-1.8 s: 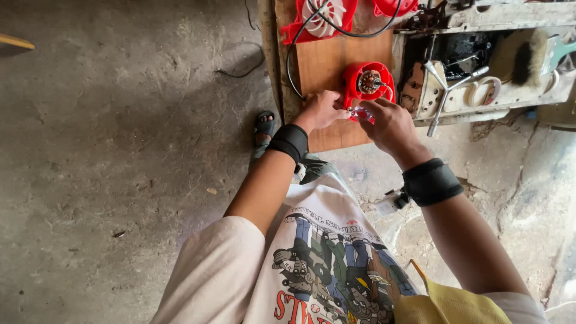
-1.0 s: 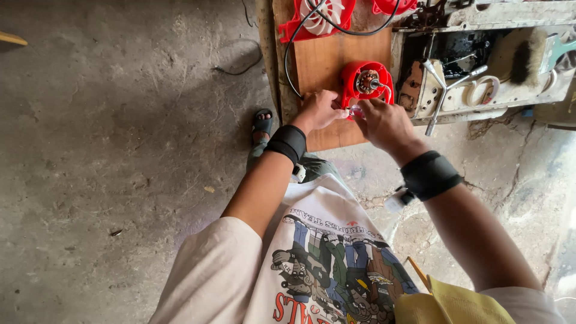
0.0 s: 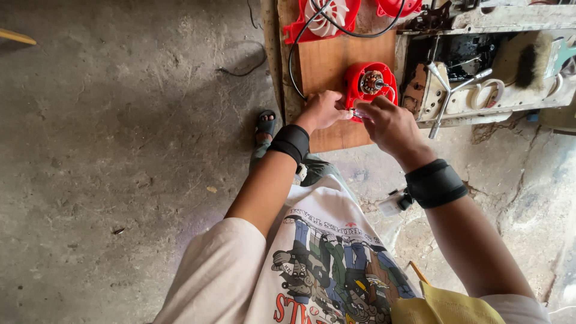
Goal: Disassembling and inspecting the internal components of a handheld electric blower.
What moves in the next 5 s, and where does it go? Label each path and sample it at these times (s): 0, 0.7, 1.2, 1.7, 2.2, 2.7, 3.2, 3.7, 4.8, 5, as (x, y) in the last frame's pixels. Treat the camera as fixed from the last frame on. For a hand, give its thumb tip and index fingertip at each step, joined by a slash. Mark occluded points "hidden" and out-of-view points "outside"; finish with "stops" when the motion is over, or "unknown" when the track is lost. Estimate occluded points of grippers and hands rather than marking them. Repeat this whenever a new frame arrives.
right hand: (362, 118)/(357, 108) (362, 115)/(354, 105) (361, 113)/(359, 104) (362, 125)/(361, 113) (354, 121)/(366, 118) (358, 125)/(362, 115) (354, 125)/(358, 115) (362, 118)/(367, 112) (352, 120)/(368, 127) (359, 114)/(367, 110)

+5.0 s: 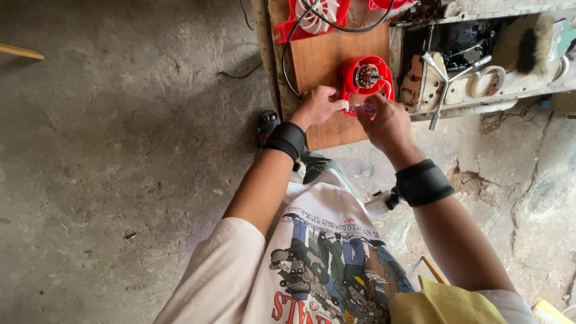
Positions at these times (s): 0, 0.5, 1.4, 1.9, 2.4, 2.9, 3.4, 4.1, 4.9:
small screwdriver with translucent purple-red handle: (363, 109) (360, 112) (355, 114) (364, 109) (360, 111) (351, 112) (354, 113) (359, 110) (352, 112)
right hand: (357, 109)/(365, 104) (358, 117)/(357, 103) (356, 120)/(353, 109) (353, 105)/(369, 113) (358, 115)/(361, 107) (354, 120)/(352, 111) (343, 114)/(358, 113) (356, 113)/(359, 104) (354, 119)/(350, 110)

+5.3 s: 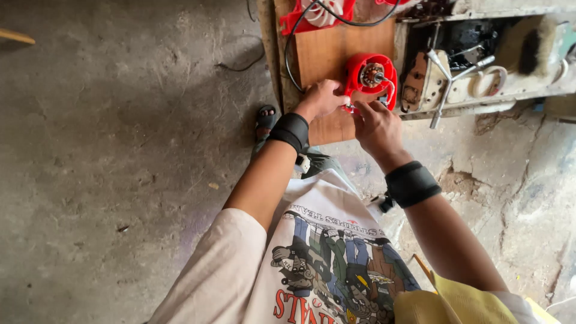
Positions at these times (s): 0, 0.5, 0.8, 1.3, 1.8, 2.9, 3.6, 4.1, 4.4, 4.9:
small screwdriver with translucent purple-red handle: (354, 109) (409, 120) (485, 151) (389, 73) (399, 78) (392, 43) stops
red blower motor housing with exposed motor: (372, 80) (371, 75) (405, 87) stops
black power cord: (293, 33) (293, 33) (293, 33) (293, 33) (293, 33) (293, 33) (293, 33) (293, 33) outside (303, 12)
left hand: (348, 100)/(342, 95) (347, 96)/(337, 90) (425, 146)/(430, 122) (366, 77)/(361, 66) (351, 82)/(350, 65) (328, 6)/outside outside outside outside outside
right hand: (354, 112)/(355, 105) (397, 121)/(396, 107) (451, 147)/(457, 128) (466, 149)/(466, 138) (452, 158)/(450, 154) (428, 164)/(425, 164) (402, 209)/(397, 211) (410, 197)/(406, 197) (379, 232)/(375, 232) (385, 218)/(383, 217)

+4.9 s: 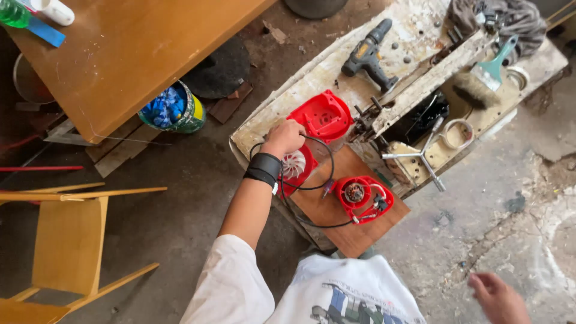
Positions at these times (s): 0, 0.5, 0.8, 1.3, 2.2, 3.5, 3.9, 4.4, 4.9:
red blower motor housing with exposed motor: (362, 197) (362, 197) (362, 197) (362, 197) (362, 197) (362, 197) (355, 171) (354, 174) (351, 171)
red plastic handle cover: hidden hidden hidden hidden (343, 113) (370, 182) (371, 183) (368, 182) (366, 179)
red perforated fan casing half: (324, 117) (331, 112) (334, 111) (324, 112) (334, 101) stops
black power cord: (281, 178) (258, 164) (266, 167) (273, 174) stops
left hand: (301, 135)/(304, 135) (307, 128)/(301, 125) (324, 132)/(322, 129) (245, 183)/(237, 176) (287, 186)/(283, 172) (345, 189)/(335, 181) (342, 190)/(333, 184) (340, 188)/(331, 185) (350, 189)/(333, 184)
right hand: (473, 282)/(473, 280) (469, 262)/(470, 261) (456, 241)/(458, 237) (331, 148)/(331, 137) (322, 163)/(322, 145) (380, 173)/(383, 166) (379, 174)/(381, 166) (374, 170)/(381, 165) (378, 165)/(376, 167)

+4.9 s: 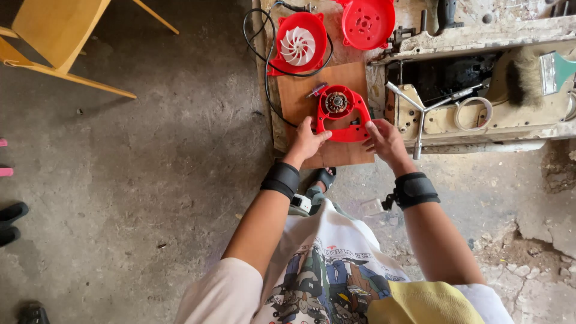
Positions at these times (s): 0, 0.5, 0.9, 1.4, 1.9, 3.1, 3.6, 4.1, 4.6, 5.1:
red blower motor housing with exposed motor: (339, 109) (337, 110) (338, 112) (339, 112) (338, 115) (345, 121) (345, 118) (346, 111) (344, 93) (335, 94)
red plastic handle cover: (349, 132) (348, 133) (348, 136) (348, 135) (343, 139) (341, 147) (340, 148) (344, 147) (342, 137) (341, 139)
right hand: (367, 122)/(365, 126) (364, 124)/(371, 123) (364, 126)/(363, 124) (364, 120)/(360, 122) (360, 127)/(358, 125) (366, 135)/(358, 139) (356, 145)/(358, 140) (360, 141)/(364, 139) (357, 129)/(361, 120) (351, 125)/(355, 129)

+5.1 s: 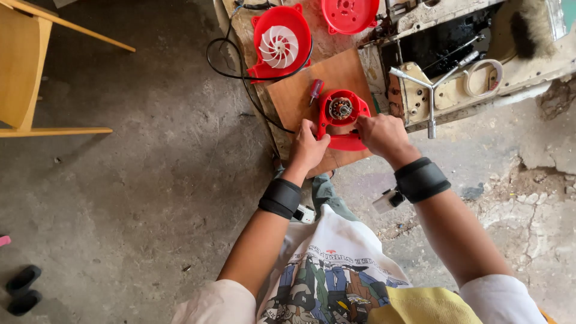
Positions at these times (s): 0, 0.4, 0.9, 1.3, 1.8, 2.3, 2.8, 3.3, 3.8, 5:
left hand: (328, 135)/(315, 130) (326, 138)/(313, 130) (329, 141)/(313, 127) (330, 143)/(313, 131) (331, 140)/(321, 134) (331, 139)/(323, 134) (329, 139)/(321, 137) (323, 132)/(320, 135) (323, 132)/(316, 127) (339, 145)/(341, 130)
right hand: (357, 125)/(362, 127) (364, 131)/(362, 128) (358, 128)/(361, 126) (355, 126)/(356, 119) (365, 122)/(360, 121) (365, 124)/(361, 124) (363, 128)/(359, 124) (364, 116)/(355, 120) (361, 117)/(353, 121) (359, 127)/(352, 122)

